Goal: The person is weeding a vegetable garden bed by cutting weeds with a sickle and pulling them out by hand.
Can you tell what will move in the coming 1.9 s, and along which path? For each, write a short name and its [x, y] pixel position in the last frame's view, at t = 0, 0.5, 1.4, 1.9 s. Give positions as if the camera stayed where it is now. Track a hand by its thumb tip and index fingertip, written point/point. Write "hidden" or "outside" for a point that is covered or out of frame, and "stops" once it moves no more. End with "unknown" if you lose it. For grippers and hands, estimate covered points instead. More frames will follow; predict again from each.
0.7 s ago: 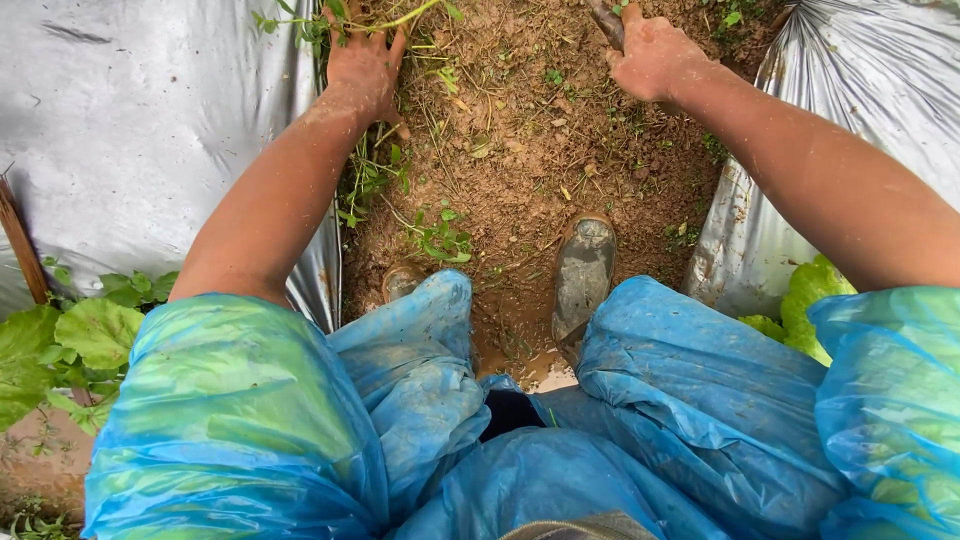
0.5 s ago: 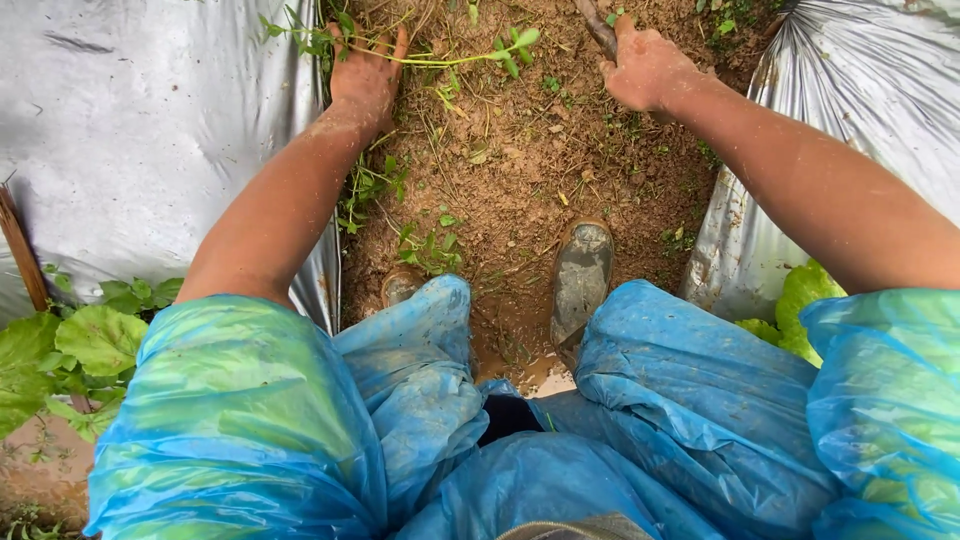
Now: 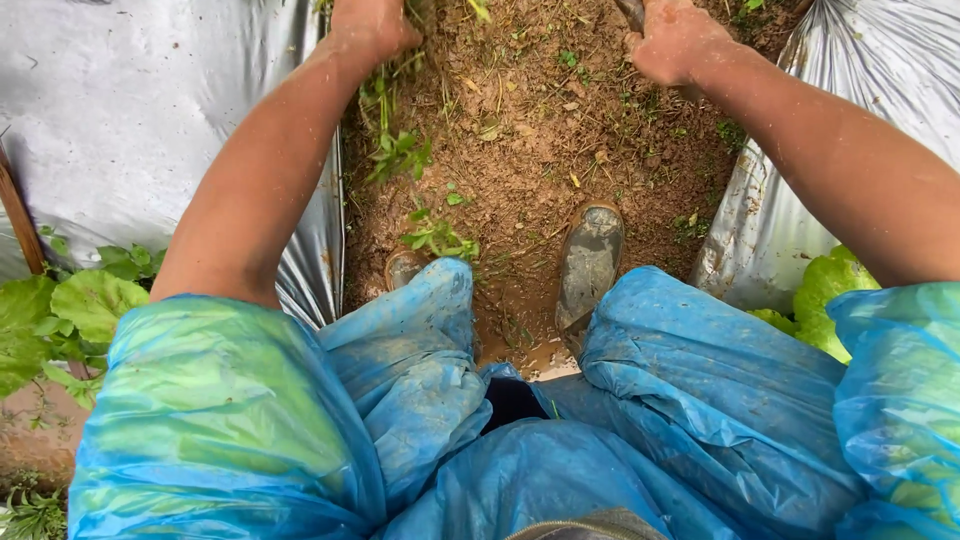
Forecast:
sickle: [631, 13] [643, 16] [618, 34] [614, 17]
bunch of leafy green weeds: [461, 87] [538, 80] [548, 90] [524, 77]
right hand: [632, 36]/[650, 10] [641, 35]/[662, 11] [622, 66]/[638, 34] [623, 67]/[639, 22]

